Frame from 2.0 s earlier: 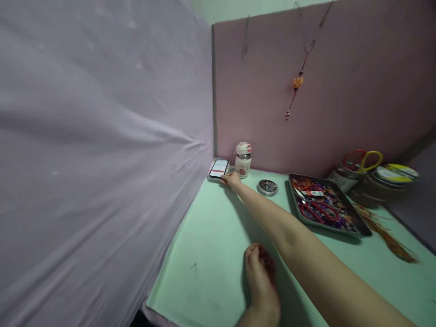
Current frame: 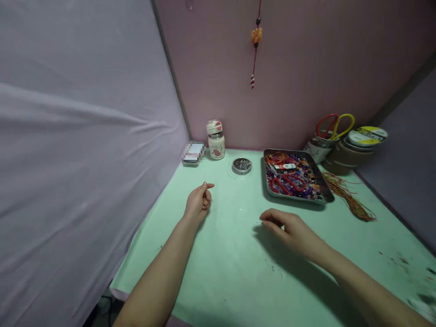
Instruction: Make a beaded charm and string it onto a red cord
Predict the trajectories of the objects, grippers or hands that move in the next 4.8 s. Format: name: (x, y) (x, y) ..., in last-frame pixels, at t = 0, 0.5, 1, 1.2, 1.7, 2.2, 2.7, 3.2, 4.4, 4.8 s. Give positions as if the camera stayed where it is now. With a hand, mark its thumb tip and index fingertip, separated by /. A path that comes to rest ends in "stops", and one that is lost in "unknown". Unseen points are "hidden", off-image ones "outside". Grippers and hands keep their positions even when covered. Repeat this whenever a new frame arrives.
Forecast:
right hand: (262, 220)/(261, 223) (237, 179)/(233, 172) (234, 181)/(234, 183) (235, 180)/(233, 178) (240, 177)/(237, 174) (243, 176)/(243, 176) (238, 182)/(236, 182) (240, 196)/(237, 200) (242, 193)/(239, 191) (256, 153)/(256, 150)

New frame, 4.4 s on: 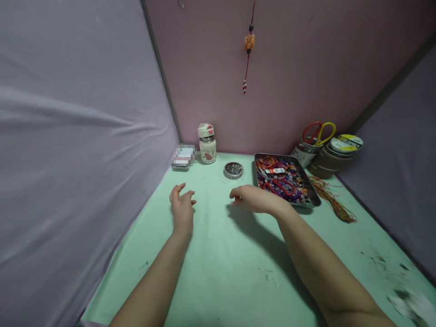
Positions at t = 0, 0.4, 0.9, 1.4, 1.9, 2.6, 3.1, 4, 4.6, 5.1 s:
thin clear thread: hidden hidden hidden hidden (249, 211) (257, 281) (281, 308) (259, 253) (250, 228) (249, 228)
right hand: (235, 200)/(232, 198) (247, 158)/(247, 156) (243, 163)/(246, 160) (251, 159)/(249, 159) (255, 209)/(251, 209) (269, 278)/(261, 284) outside outside (247, 228)/(256, 222) (249, 224)/(254, 224)

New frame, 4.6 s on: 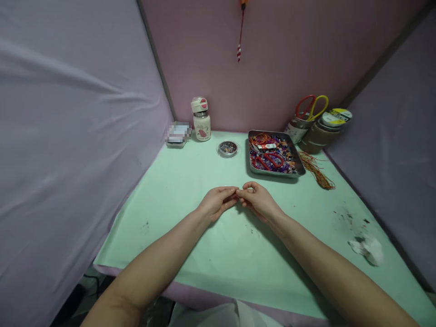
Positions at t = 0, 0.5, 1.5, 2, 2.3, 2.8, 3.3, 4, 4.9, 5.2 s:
red-handled scissors: (266, 159) (266, 159) (266, 159) (266, 159) (266, 159) (266, 159) (266, 159) (266, 159) (262, 156) (276, 157)
thin clear thread: (238, 192) (236, 191) (231, 183) (229, 186) (231, 185) (228, 181) (228, 179) (227, 201) (226, 180) (227, 181)
left hand: (236, 189)/(239, 189) (236, 187)/(236, 190) (232, 183)/(232, 188) (232, 187)/(232, 192) (231, 187)/(235, 191) (229, 183)/(234, 186) (229, 179)/(229, 181) (214, 172)/(214, 173) (225, 175)/(226, 180) (224, 178)/(227, 181)
right hand: (235, 191)/(244, 188) (237, 187)/(242, 189) (227, 171)/(223, 179) (225, 176)/(223, 182) (226, 175)/(225, 181) (227, 176)/(225, 180) (229, 172)/(225, 177) (229, 196)/(233, 203) (261, 161)/(270, 156) (274, 159)/(283, 155)

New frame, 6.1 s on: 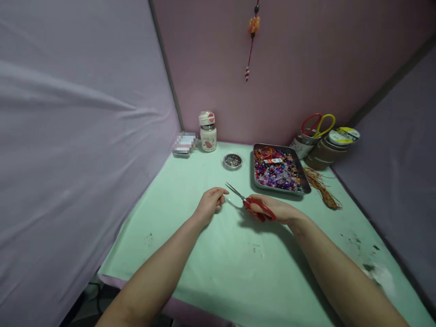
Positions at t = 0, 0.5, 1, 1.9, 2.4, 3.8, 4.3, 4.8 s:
red-handled scissors: (251, 203) (249, 199) (247, 200) (294, 165) (298, 164) stops
thin clear thread: (228, 195) (231, 196) (234, 201) (246, 205) (250, 209) (237, 207) (244, 202) (250, 205)
left hand: (226, 189)/(228, 193) (229, 190)/(232, 195) (230, 194)/(231, 201) (242, 204)/(245, 204) (242, 206)/(249, 207) (241, 213)/(243, 212) (245, 206)/(246, 213) (250, 202)/(249, 205)
right hand: (245, 204)/(250, 209) (248, 195)/(247, 206) (245, 197)/(245, 207) (293, 166)/(301, 164) (275, 172)/(274, 169) (242, 204)/(241, 209) (249, 203)/(242, 205) (285, 180)/(282, 181)

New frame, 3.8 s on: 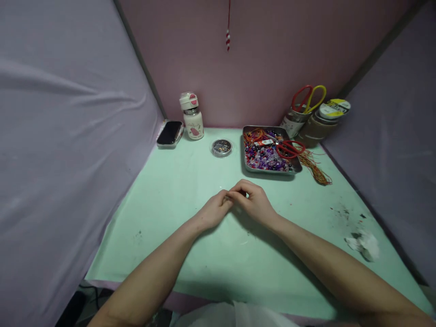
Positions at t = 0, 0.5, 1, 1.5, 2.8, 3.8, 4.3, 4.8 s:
red-handled scissors: (284, 147) (284, 147) (284, 147) (284, 147) (284, 147) (286, 142) (292, 153) (299, 172)
thin clear thread: (227, 195) (233, 189) (241, 191) (241, 189) hidden hidden hidden hidden
left hand: (232, 201)/(234, 200) (235, 193)/(237, 201) (240, 188)/(240, 191) (241, 184)/(239, 188) (270, 150)/(267, 153) (266, 148)/(264, 150) stops
right hand: (231, 192)/(230, 197) (238, 190)/(232, 193) (275, 163)/(272, 164) (274, 151)/(272, 152) (274, 153)/(273, 156) (287, 144)/(287, 140) (289, 156)/(290, 155) (290, 167)/(294, 177)

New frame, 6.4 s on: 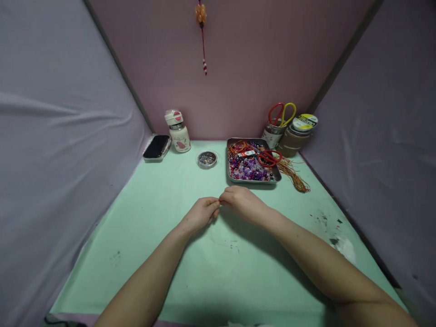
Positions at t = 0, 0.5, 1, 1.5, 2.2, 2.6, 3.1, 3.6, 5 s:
left hand: (221, 202)/(217, 213) (220, 201)/(220, 203) (219, 204)/(219, 206) (219, 204)/(220, 206) (219, 202)/(219, 205) (217, 199)/(217, 200) (219, 201)/(220, 202) (221, 203)/(222, 204) (224, 202)/(226, 203)
right hand: (223, 201)/(223, 204) (233, 179)/(229, 182) (240, 173)/(238, 171) (253, 167)/(250, 167) (243, 168)/(242, 169) (230, 194)/(231, 192) (228, 203)/(230, 200) (228, 204)/(229, 200) (231, 207)/(222, 202)

